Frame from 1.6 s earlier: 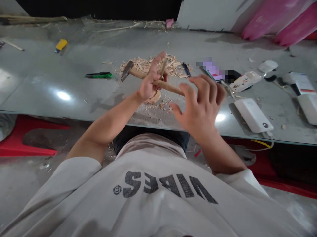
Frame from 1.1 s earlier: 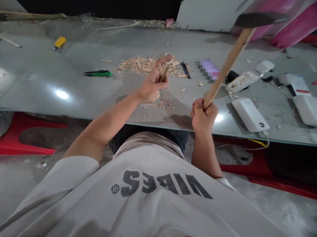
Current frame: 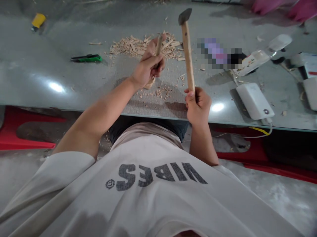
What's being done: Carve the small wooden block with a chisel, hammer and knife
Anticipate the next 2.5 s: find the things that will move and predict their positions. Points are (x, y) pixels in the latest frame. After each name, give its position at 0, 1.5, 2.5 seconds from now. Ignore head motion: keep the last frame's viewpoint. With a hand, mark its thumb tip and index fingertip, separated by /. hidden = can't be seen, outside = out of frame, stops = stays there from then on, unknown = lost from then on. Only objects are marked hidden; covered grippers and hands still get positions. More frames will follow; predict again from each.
hammer with wooden handle: (188, 53) (185, 52) (182, 50)
metal chisel: (157, 53) (153, 56) (153, 59)
left hand: (161, 50)/(163, 31) (151, 33)/(158, 33) (152, 47)/(162, 37)
right hand: (189, 91)/(182, 94) (192, 86)/(184, 96) (200, 63)/(204, 87)

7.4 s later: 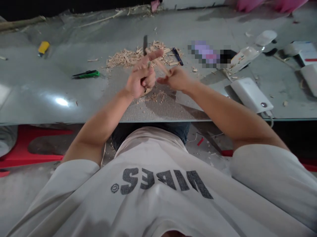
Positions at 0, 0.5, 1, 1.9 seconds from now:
hammer with wooden handle: (158, 61) (153, 67) (149, 72) (133, 66)
metal chisel: (148, 69) (149, 69) (137, 70) (146, 71)
left hand: (149, 59)/(160, 51) (150, 55)/(156, 58) (136, 47)/(143, 51) (149, 59)/(154, 57)

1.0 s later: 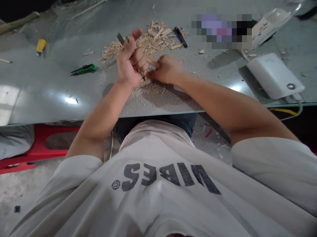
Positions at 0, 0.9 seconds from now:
hammer with wooden handle: (148, 59) (130, 54)
metal chisel: (134, 58) (144, 59)
left hand: (130, 31)/(138, 35) (145, 43)/(151, 40)

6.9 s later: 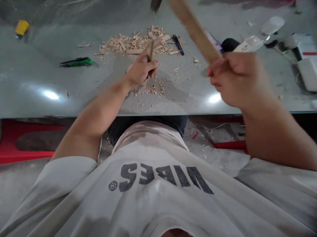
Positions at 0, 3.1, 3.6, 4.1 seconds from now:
left hand: (158, 64)/(168, 46) (158, 63)/(164, 39) (158, 64)/(160, 37) (159, 58)/(163, 37)

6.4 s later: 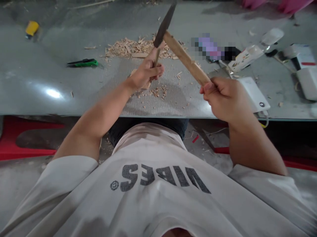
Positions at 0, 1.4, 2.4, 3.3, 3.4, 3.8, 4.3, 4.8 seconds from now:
hammer with wooden handle: (182, 56) (153, 71) (147, 67) (184, 57) (182, 61) (182, 67) (194, 45) (183, 60)
metal chisel: (156, 61) (147, 54) (145, 50) (153, 52) (154, 53) (157, 56) (157, 55) (155, 57)
left hand: (162, 69)/(166, 47) (152, 39)/(160, 29) (141, 30)/(150, 24) (163, 41)/(161, 52) (159, 35)/(156, 64) (160, 44)/(163, 49) (159, 53)/(167, 44) (161, 54)/(166, 43)

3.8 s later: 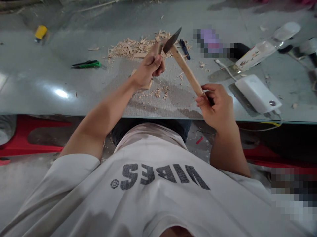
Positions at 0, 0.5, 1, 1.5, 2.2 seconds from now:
hammer with wooden handle: (184, 67) (197, 44) (185, 59) (194, 43) (193, 43)
left hand: (162, 44)/(165, 48) (161, 53)/(169, 44) (163, 54)/(168, 42) (165, 65)/(168, 46) (162, 67)/(167, 49)
right hand: (193, 97)/(196, 90) (206, 90)/(197, 81) (199, 92)/(194, 86) (204, 82)/(199, 87) (199, 82)/(202, 89)

